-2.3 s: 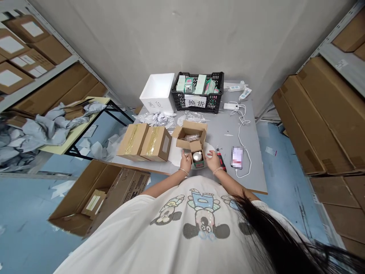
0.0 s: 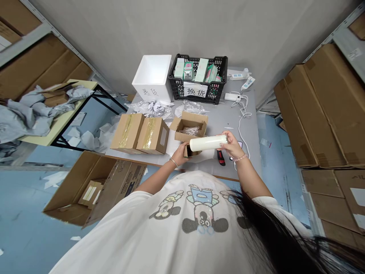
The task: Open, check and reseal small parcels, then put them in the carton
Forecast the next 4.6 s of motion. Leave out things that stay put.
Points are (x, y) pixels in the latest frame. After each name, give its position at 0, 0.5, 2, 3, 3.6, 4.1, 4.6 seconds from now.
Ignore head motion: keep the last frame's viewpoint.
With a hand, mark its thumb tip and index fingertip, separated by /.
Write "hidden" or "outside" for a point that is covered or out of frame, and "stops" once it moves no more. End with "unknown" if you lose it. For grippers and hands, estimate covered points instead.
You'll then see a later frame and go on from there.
green product box: (190, 151) (194, 151) (195, 149) (195, 150) (195, 151) (206, 100) (216, 63)
cream bottle with metal cap: (208, 142) (203, 149) (194, 150) hidden hidden hidden hidden
left hand: (191, 158)/(189, 143) (200, 158)/(198, 143) (193, 158)/(187, 143) (194, 155)/(195, 154) (197, 155)/(193, 151) (178, 116)/(178, 113) (175, 126)/(176, 124)
right hand: (221, 145)/(222, 136) (208, 153)/(202, 144) (200, 155)/(197, 150) (200, 155)/(196, 153) (202, 162)/(204, 149) (210, 109)/(209, 110) (213, 67)/(219, 72)

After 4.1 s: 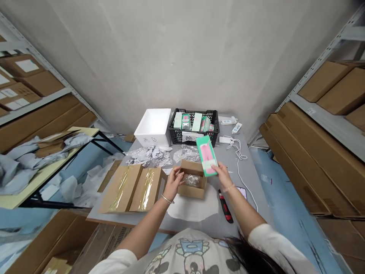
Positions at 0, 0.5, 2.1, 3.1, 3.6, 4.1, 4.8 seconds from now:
green product box: (207, 156) (210, 119) (212, 124) stops
opened small cardboard box: (192, 180) (190, 180) (195, 200) (194, 211) (193, 213) (194, 212) (195, 208)
left hand: (181, 174)/(180, 169) (177, 179)/(177, 176) (175, 216)/(175, 211) (191, 193)/(187, 191) (190, 196)/(194, 192) (190, 198)/(195, 193) (191, 192)/(191, 186)
right hand: (212, 166)/(210, 163) (207, 121)/(213, 124) (217, 227)/(212, 211) (204, 200)/(207, 197) (202, 195)/(206, 194) unknown

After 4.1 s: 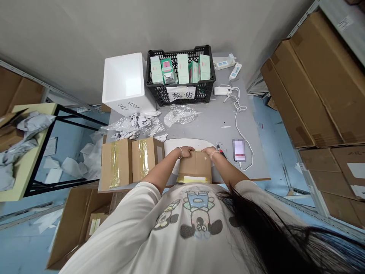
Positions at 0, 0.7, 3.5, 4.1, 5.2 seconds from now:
opened small cardboard box: (195, 167) (195, 163) (202, 160) (198, 160) (161, 148)
left hand: (189, 158)/(194, 152) (190, 153)/(188, 148) (193, 166)/(186, 164) (190, 166)/(182, 165) (122, 202)/(124, 191)

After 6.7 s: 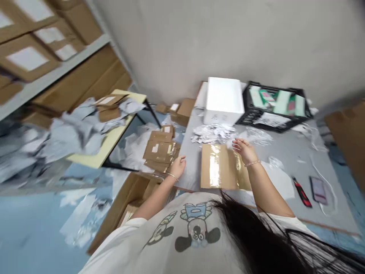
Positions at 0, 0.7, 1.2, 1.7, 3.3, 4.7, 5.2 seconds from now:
narrow taped cardboard parcel: (242, 170) (241, 165) (251, 169) (267, 175) (280, 181) (286, 180) (288, 180)
left hand: (187, 162)/(187, 158) (243, 175)/(234, 165) (249, 174)/(236, 168) (269, 181)/(258, 176) (273, 182)/(269, 181) (275, 184)/(272, 184) (285, 168)/(274, 171)
right hand: (237, 142)/(237, 141) (248, 184)/(243, 174) (268, 180)/(262, 176) (280, 184)/(273, 180) unknown

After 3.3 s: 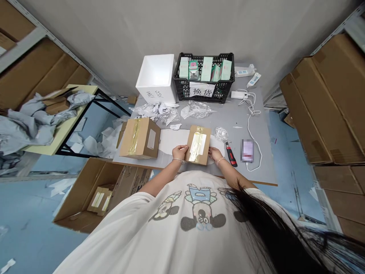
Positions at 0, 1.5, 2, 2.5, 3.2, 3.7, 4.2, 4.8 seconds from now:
narrow taped cardboard parcel: (198, 145) (199, 143) (203, 144) (201, 138) (199, 145) (203, 137) (199, 141) (195, 141)
left hand: (188, 147)/(187, 147) (185, 148)/(189, 149) (190, 131)/(194, 137) (190, 136)/(196, 135) unknown

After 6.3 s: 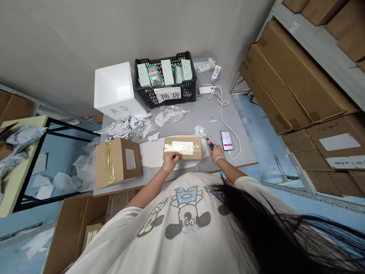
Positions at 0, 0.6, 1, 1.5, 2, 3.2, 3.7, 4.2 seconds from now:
red and black utility knife: (211, 145) (215, 153) (217, 154) (217, 153) (218, 150) (216, 146) (225, 146) (220, 154)
left hand: (178, 156)/(181, 157) (182, 155)/(181, 155) (184, 153)/(182, 154) (198, 163)/(193, 141) (198, 161)/(199, 136) (199, 160)/(198, 134) (198, 150)/(191, 130) unknown
right hand: (212, 153)/(214, 147) (213, 156)/(210, 152) (208, 150)/(205, 152) (206, 149)/(204, 151) (206, 148)/(204, 146) (203, 150)/(202, 150) (215, 150)/(213, 149) (208, 155)/(208, 155)

